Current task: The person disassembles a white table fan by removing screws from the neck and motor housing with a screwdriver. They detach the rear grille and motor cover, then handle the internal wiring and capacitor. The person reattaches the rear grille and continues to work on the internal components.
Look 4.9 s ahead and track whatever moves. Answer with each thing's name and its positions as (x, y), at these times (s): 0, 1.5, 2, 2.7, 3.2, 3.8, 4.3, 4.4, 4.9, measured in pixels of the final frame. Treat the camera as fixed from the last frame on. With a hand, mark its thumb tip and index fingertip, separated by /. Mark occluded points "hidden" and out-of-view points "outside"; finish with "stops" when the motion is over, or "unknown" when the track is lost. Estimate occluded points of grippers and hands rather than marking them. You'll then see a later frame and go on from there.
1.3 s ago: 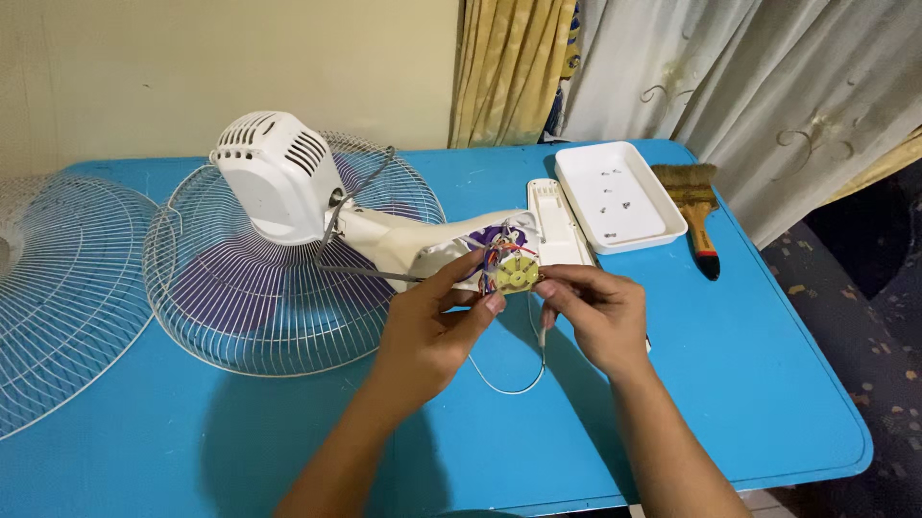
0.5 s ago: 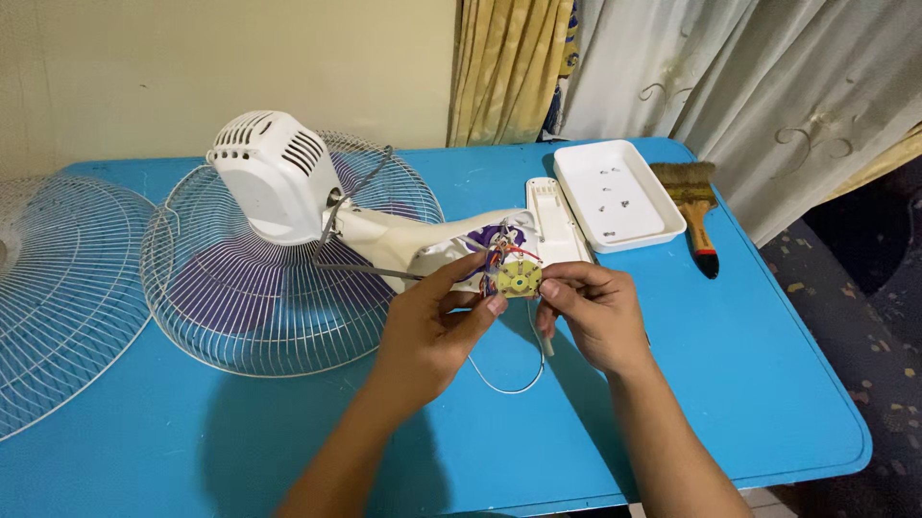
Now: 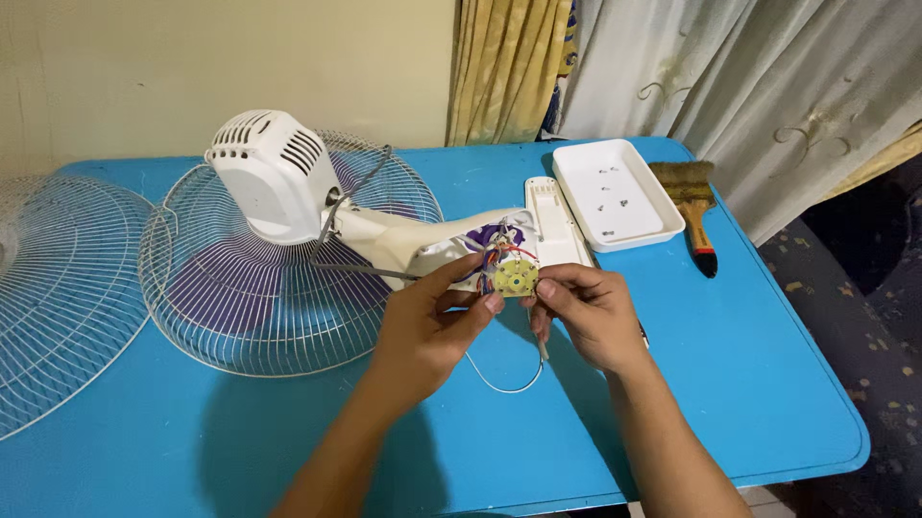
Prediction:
yellow-green rotary switch with wires: (514, 276) (463, 368) (476, 334) (485, 310) (483, 303) (474, 310) (473, 327) (473, 330) (473, 350)
left hand: (496, 302)/(481, 260) (359, 280)/(360, 262) (352, 304)/(359, 304) (389, 322)/(380, 306) (394, 321)/(393, 314) (401, 329)/(393, 321) (368, 287)/(340, 222) (378, 297)/(357, 218) (363, 273)/(356, 214)
right hand: (546, 285)/(530, 283) (478, 294)/(471, 283) (469, 268)/(455, 254) (451, 254)/(445, 253) (440, 251)/(444, 260) (434, 256)/(437, 261) (429, 262)/(420, 257) (422, 270)/(413, 262) (411, 285)/(414, 271)

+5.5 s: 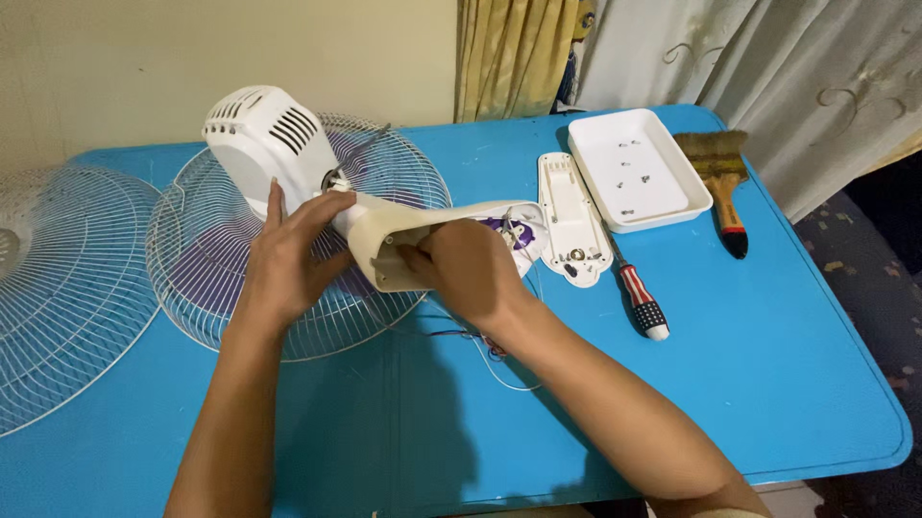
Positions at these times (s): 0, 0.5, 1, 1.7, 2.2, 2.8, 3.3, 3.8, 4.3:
white table fan body with rear grille: (360, 214) (362, 215) (362, 212) (351, 216) (342, 217) (344, 220) (341, 218) stops
yellow-green rotary switch with wires: (494, 347) (503, 354) (506, 319) (513, 339) (505, 357) (496, 363) (485, 354) (498, 350) (498, 350)
left hand: (353, 258)/(352, 195) (366, 266)/(357, 201) (368, 264)/(356, 199) (321, 255)/(302, 189) (298, 244)/(284, 203) (314, 245)/(305, 207) (318, 256)/(303, 209) (321, 261)/(300, 209) (283, 171)/(160, 124)
right hand: (405, 256)/(415, 254) (444, 285)/(446, 265) (461, 255)/(456, 251) (447, 267)/(447, 263) (436, 273)/(439, 265) (411, 270)/(411, 264) (399, 260)/(407, 262) (450, 234)/(460, 230) (435, 260)/(393, 217)

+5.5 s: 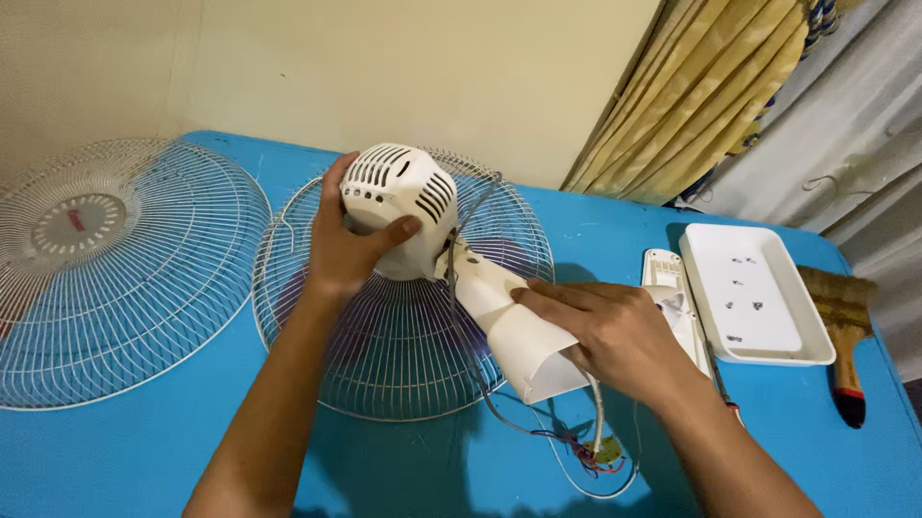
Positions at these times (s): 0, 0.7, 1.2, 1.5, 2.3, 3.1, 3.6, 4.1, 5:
yellow-green rotary switch with wires: (604, 453) (604, 453) (604, 453) (596, 474) hidden hidden (609, 408) (631, 475) (631, 475)
left hand: (414, 223)/(356, 154) (414, 222)/(354, 147) (414, 265)/(360, 217) (476, 355)/(466, 338) (554, 429)/(545, 435) (549, 413)/(545, 413) (572, 428)/(565, 420) (628, 448)/(629, 418) (690, 450)/(689, 435)
right hand: (565, 333)/(521, 291) (551, 348)/(519, 300) (629, 356)/(642, 336) (589, 414)/(588, 391) (581, 342)/(578, 327) (571, 332)/(570, 332) (605, 357)/(601, 344) (754, 379)/(755, 363) (681, 394)/(693, 405)

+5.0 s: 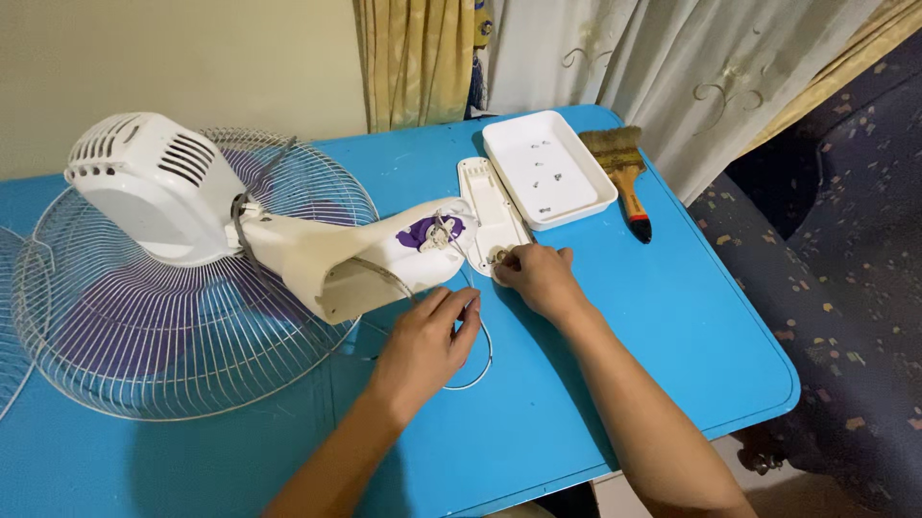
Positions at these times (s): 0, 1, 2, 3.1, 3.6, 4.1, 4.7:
small dark cable clamp: hidden (501, 265) hidden (486, 262) (486, 266) (483, 261) (469, 258)
left hand: (477, 307)/(476, 296) (506, 278)/(505, 252) (485, 290)/(486, 262) (484, 275)/(483, 255) (490, 284)/(488, 262) (481, 274)/(481, 251) (471, 270)/(466, 249)
right hand: (498, 273)/(513, 278) (513, 257)/(507, 259) (497, 277)/(506, 277) (505, 255)/(503, 262) (495, 260)/(498, 262) (502, 245)/(501, 258) (554, 289)/(575, 286)

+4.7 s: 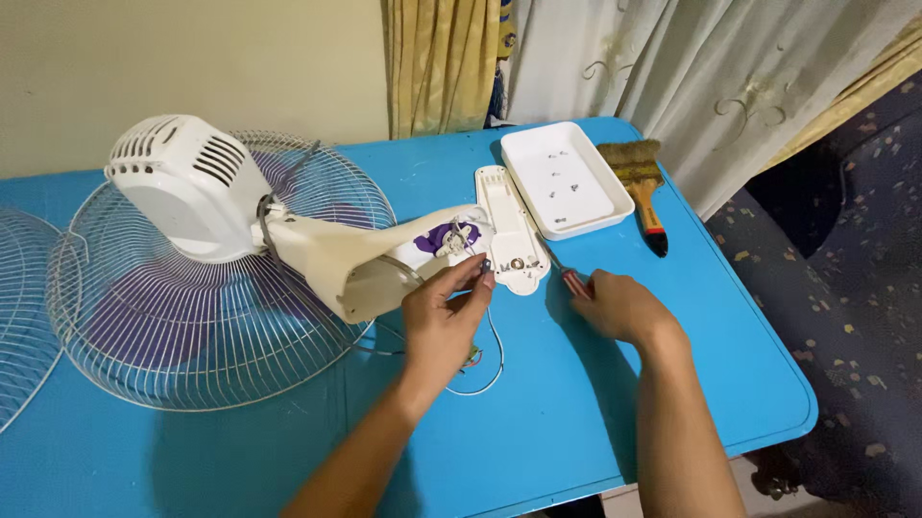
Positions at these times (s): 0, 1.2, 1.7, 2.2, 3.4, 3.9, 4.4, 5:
screwdriver with stars-and-stripes handle: (575, 285) (580, 294) (579, 295) (580, 297) (511, 312) (497, 308) (504, 317) (506, 314)
small dark cable clamp: (486, 266) (477, 266) (475, 266) (477, 267) (403, 264) (390, 269) (405, 271) (405, 271)
left hand: (489, 278)/(484, 257) (479, 278)/(475, 257) (479, 279)/(475, 260) (479, 279)/(475, 261) (409, 309)/(403, 268) (392, 288)/(375, 262) (406, 293)/(387, 264) (407, 297)/(390, 270)
right hand: (569, 300)/(590, 297) (603, 308)/(584, 289) (600, 307)/(582, 293) (605, 308)/(585, 294) (535, 348)/(530, 314) (524, 324)/(517, 309) (525, 333)/(509, 306) (521, 326)/(506, 304)

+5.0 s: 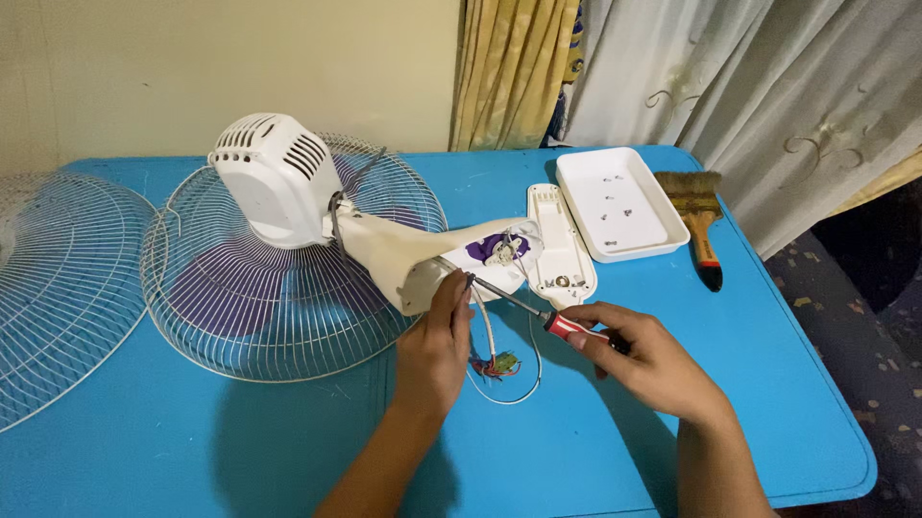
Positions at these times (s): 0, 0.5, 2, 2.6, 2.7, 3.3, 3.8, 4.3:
screwdriver with stars-and-stripes handle: (565, 328) (560, 333) (582, 328) (582, 337) (581, 339) (636, 367) (598, 344) (562, 323)
small dark cable clamp: (470, 276) (475, 282) (476, 298) (492, 307) (493, 311) (502, 308) (549, 313) (508, 297)
left hand: (468, 301)/(456, 275) (464, 314)/(464, 273) (483, 308)/(477, 288) (493, 320)/(490, 299) (493, 321)/(491, 304) (502, 320)/(500, 296) (543, 321)/(545, 307) (517, 301)/(517, 294)
right hand: (577, 341)/(563, 319) (555, 347)/(541, 321) (577, 342)/(569, 323) (570, 356)/(582, 342) (570, 357)/(579, 338) (533, 343)/(537, 338) (556, 314)/(564, 304) (548, 337)/(565, 323)

